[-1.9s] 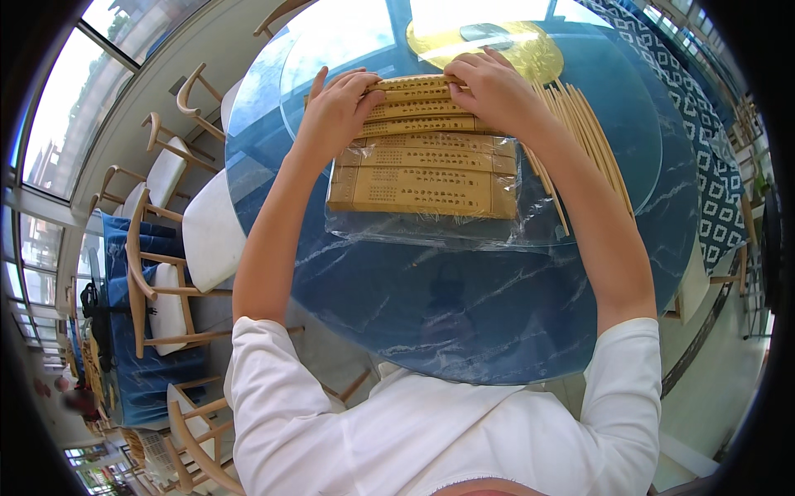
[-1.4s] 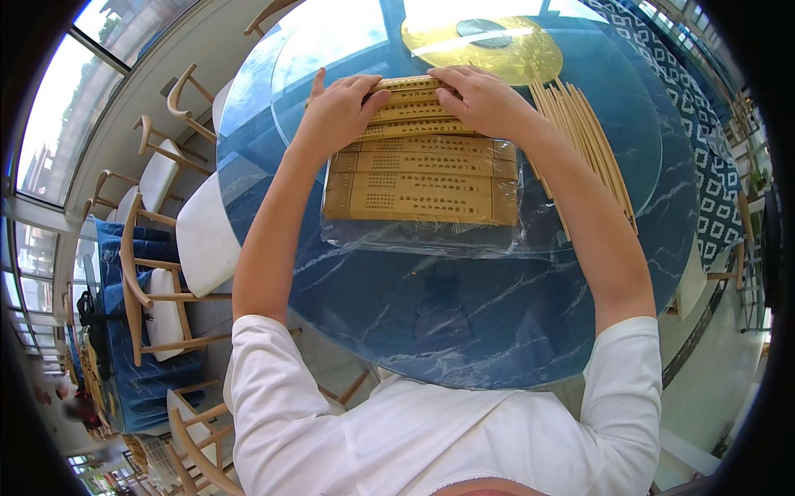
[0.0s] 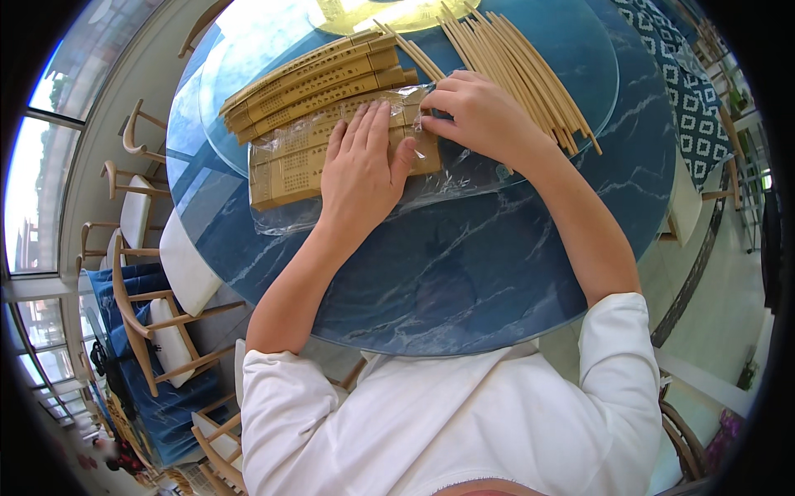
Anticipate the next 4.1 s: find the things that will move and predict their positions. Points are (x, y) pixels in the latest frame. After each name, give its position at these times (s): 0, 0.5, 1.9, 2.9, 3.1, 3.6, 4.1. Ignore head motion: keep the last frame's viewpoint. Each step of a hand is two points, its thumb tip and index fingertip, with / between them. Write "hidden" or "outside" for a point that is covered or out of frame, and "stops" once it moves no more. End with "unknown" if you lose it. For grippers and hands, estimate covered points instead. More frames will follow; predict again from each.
printed brown paper chopstick sleeve: hidden hidden hidden hidden hidden (346, 119) (392, 112)
right hand: (424, 122)/(432, 108) (425, 121)/(428, 110) (430, 121)/(427, 112) (428, 111)/(423, 109) (428, 112)/(424, 109) (425, 112)/(422, 110) (448, 75)/(448, 70)

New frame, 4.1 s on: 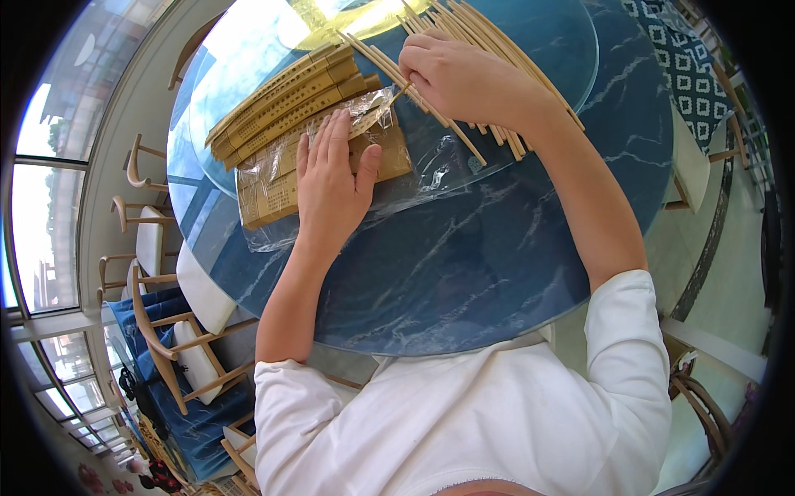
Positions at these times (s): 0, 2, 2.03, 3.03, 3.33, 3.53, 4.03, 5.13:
printed brown paper chopstick sleeve: (363, 120) (393, 118) (394, 118) (400, 126) (399, 126) (400, 128) (401, 132) (373, 139)
wooden chopstick: hidden (459, 54) (468, 50) (510, 74) (511, 74) (514, 74) (521, 79) (473, 79)
left hand: (375, 149)/(343, 114) (416, 136)/(412, 125) (415, 134)/(413, 126) (410, 135)/(415, 123) (407, 137)/(413, 107) (414, 141)/(413, 106) (414, 146)/(412, 102) (402, 120)/(397, 114)
right hand: (411, 74)/(411, 68) (515, 71)/(520, 68) (525, 65)/(526, 64) (634, 40)/(610, 37) (634, 41)/(611, 38) (638, 44)/(614, 39) (641, 45)/(619, 47) (592, 35)/(576, 38)

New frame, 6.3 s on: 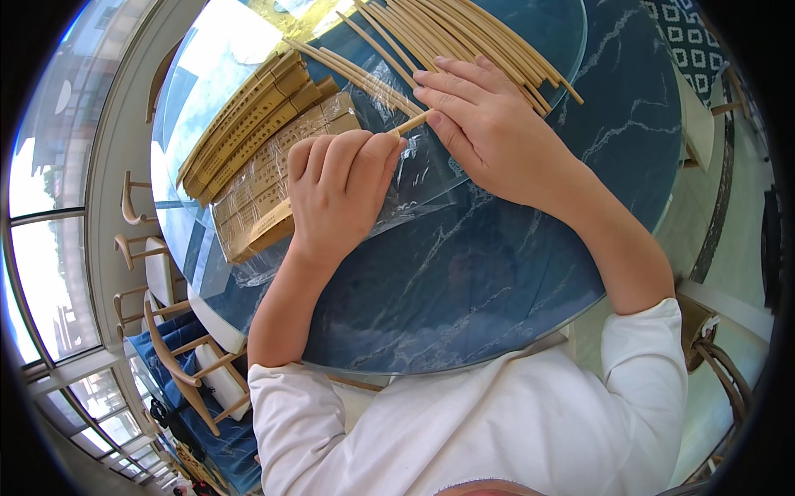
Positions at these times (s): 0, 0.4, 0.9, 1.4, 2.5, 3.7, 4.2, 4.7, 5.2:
printed brown paper chopstick sleeve: (286, 213) (294, 208) (291, 200) (283, 194) (361, 130) (369, 124) (387, 129) (384, 127) (390, 133)
wooden chopstick: hidden hidden hidden hidden (487, 48) (404, 107) (414, 117) (410, 115) hidden
left hand: (395, 149)/(390, 140) (405, 158)/(403, 148) (398, 152)/(394, 142) (394, 143)/(384, 128) (354, 128)/(347, 126) (359, 129)/(354, 125) (377, 133)/(372, 128) (372, 132)/(367, 126) (385, 140)/(382, 131)
right hand: (431, 120)/(424, 92) (424, 138)/(416, 118) (433, 126)/(425, 115) (454, 112)/(464, 101) outside (475, 49)/(487, 46) (444, 79)/(469, 88) (437, 110)/(445, 101) (424, 155)/(414, 129)

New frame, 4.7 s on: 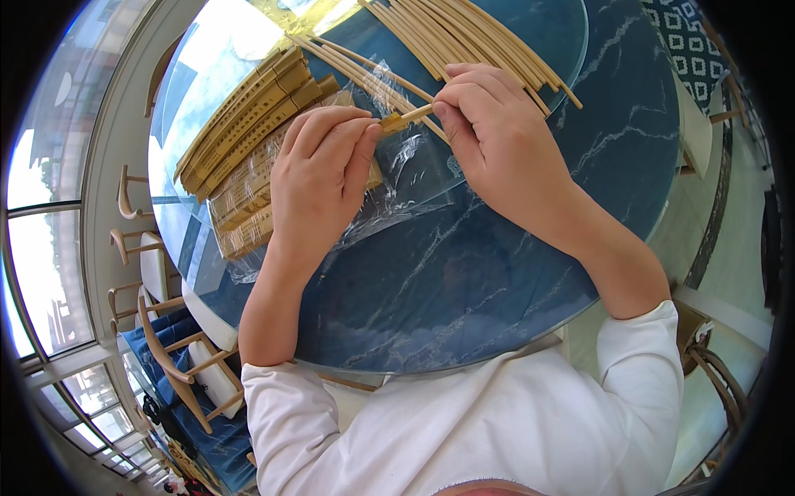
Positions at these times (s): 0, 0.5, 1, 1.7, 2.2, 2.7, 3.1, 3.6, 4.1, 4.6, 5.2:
printed brown paper chopstick sleeve: (384, 126) (391, 132) (399, 131) (309, 163) (207, 106) (230, 104) (229, 106) (218, 113) stops
left hand: (373, 131)/(367, 124) (385, 139)/(382, 130) (386, 140)/(385, 127) (310, 169)/(308, 146) (212, 120)/(205, 93) (232, 119)/(225, 95) (230, 116)/(215, 94) (334, 149)/(325, 120) (332, 155)/(325, 127) stops
right hand: (438, 111)/(446, 102) (423, 155)/(414, 129) (425, 148)/(422, 121) (414, 128)/(414, 121) (270, 52)/(260, 44) (286, 70)/(268, 59) (292, 58)/(273, 41) (395, 128)/(396, 104) (381, 129)/(377, 104) (373, 124)/(368, 109) (368, 125)/(366, 112)

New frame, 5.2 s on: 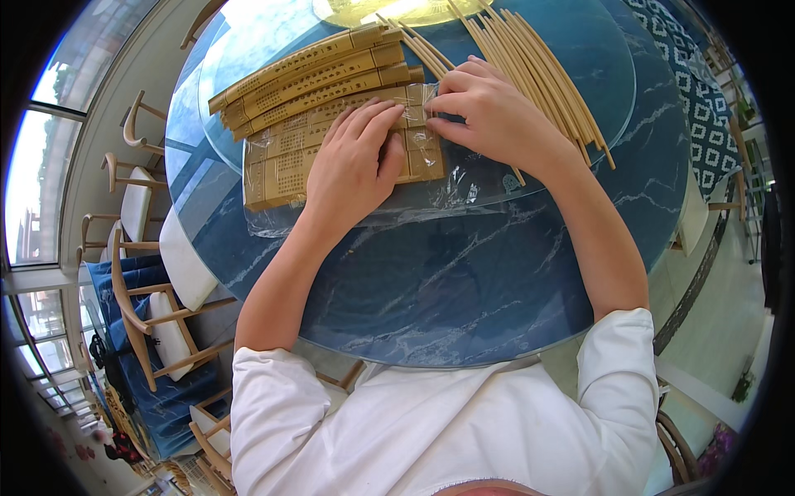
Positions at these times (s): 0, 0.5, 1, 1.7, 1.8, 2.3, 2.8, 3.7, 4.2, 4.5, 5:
printed brown paper chopstick sleeve: hidden hidden (413, 117) (408, 114) (414, 116) (492, 34) (426, 115) (436, 92) (426, 95) (425, 93) (436, 90)
wooden chopstick: hidden hidden hidden hidden hidden hidden hidden hidden (582, 45) (559, 48) (571, 85)
left hand: (394, 137)/(398, 108) (393, 138)/(397, 109) (393, 138)/(398, 110) (394, 138)/(395, 109) (399, 137)/(398, 109) (478, 88)/(468, 52) (391, 120)/(380, 73) (441, 103)/(450, 102) (423, 83)/(456, 89) (423, 84)/(448, 83) (425, 97)/(437, 87)
right hand: (438, 123)/(438, 112) (433, 120)/(437, 113) (438, 125)/(435, 117) (449, 97)/(454, 91) (479, 73)/(488, 68) outside (471, 73)/(470, 64) (545, 124)/(553, 118) (648, 96)/(639, 88) (670, 126)/(658, 105) (676, 106)/(656, 87)

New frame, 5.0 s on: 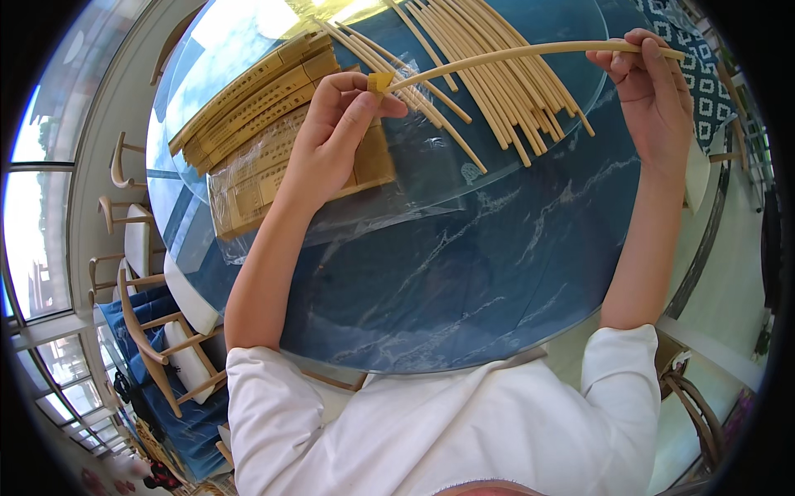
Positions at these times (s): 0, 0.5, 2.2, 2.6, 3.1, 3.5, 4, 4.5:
printed brown paper chopstick sleeve: (375, 87) (380, 89) (382, 118) (383, 110) (385, 109) (381, 115) (384, 116) (384, 124)
wooden chopstick: (528, 50) (524, 46) (524, 62) (515, 59) (516, 55) (512, 64) (507, 60) (508, 58)
left hand: (363, 97)/(377, 83) (377, 107)/(381, 79) (401, 138)/(387, 93) (386, 122)/(388, 94) (389, 125)/(388, 92) (390, 126)/(391, 96) (375, 112)/(383, 92) (394, 93)/(411, 80)
right hand: (655, 53)/(627, 34) (654, 40)/(628, 33) (661, 42)/(639, 38) (667, 44)/(642, 38) (667, 44)/(640, 37) (666, 43)/(638, 39) (646, 38)/(622, 35) (641, 33)/(621, 34)

